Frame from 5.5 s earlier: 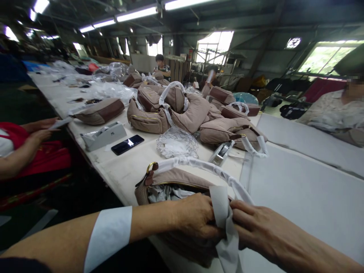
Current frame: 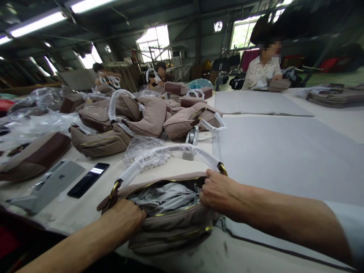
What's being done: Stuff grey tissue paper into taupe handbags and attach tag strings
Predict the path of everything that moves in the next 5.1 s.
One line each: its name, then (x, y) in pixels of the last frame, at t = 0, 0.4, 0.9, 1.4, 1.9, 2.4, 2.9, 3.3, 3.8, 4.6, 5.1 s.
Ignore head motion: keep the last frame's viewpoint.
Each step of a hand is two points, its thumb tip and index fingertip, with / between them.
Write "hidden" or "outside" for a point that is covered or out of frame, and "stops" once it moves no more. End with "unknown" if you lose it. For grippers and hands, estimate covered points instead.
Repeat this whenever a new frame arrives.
taupe handbag with white-wrapped handle: (169, 218) (167, 216) (163, 223) (165, 218) (164, 222) (157, 217) (159, 228) (158, 221) (151, 217) (157, 206) (156, 204)
grey tissue paper sheet: (171, 199) (180, 195) (157, 206) (154, 203) (153, 205) (141, 198) (142, 208) (142, 204) (138, 198) (121, 189) (114, 185)
left hand: (135, 221)/(138, 225) (177, 214)/(181, 215) (221, 200)/(220, 201) (205, 181)/(205, 181) (203, 186)/(208, 198) (179, 191)/(181, 202) (188, 193)/(187, 202) (194, 190)/(190, 202) (180, 190)/(182, 193) (167, 191)/(167, 196) (150, 186)/(150, 193)

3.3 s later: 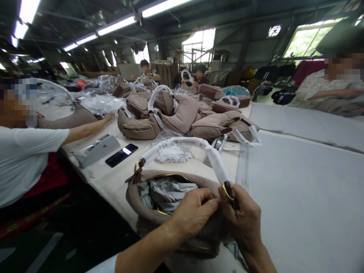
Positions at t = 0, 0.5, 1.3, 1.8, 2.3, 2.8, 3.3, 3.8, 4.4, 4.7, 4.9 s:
taupe handbag with white-wrapped handle: (179, 216) (172, 209) (180, 201) (178, 199) (183, 202) (184, 197) (185, 195) (183, 195) (188, 198) stops
grey tissue paper sheet: (168, 193) (164, 187) (154, 173) (148, 167) hidden hidden hidden hidden hidden hidden hidden
left hand: (221, 201)/(214, 211) (203, 195)/(204, 198) (190, 191)/(189, 195) (175, 179)/(172, 186) (154, 162)/(153, 164) (157, 160)/(154, 163) (153, 160)/(152, 165) (146, 152)/(145, 155) (160, 163)/(158, 154) (158, 159)/(158, 159) (153, 163)/(153, 167)
right hand: (222, 191)/(228, 203) (211, 186)/(214, 192) (218, 189)/(219, 200) (205, 191)/(211, 188) (220, 201)/(222, 209) (211, 191)/(214, 197) (207, 198)/(211, 205) (210, 200)/(213, 207) (215, 206)/(216, 206) (215, 209)/(215, 209) (214, 210)/(216, 213)

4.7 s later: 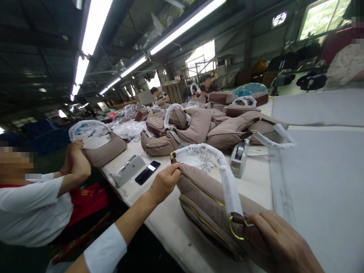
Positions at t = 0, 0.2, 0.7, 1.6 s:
taupe handbag with white-wrapped handle: (215, 212) (215, 212) (215, 212) (234, 199)
left hand: (179, 174)/(180, 175) (176, 179)/(176, 183) (177, 178)/(176, 179) (159, 207)/(166, 207)
right hand: (249, 229)/(249, 228) (248, 229)/(251, 233) (246, 230)/(250, 233) (262, 223)/(251, 201)

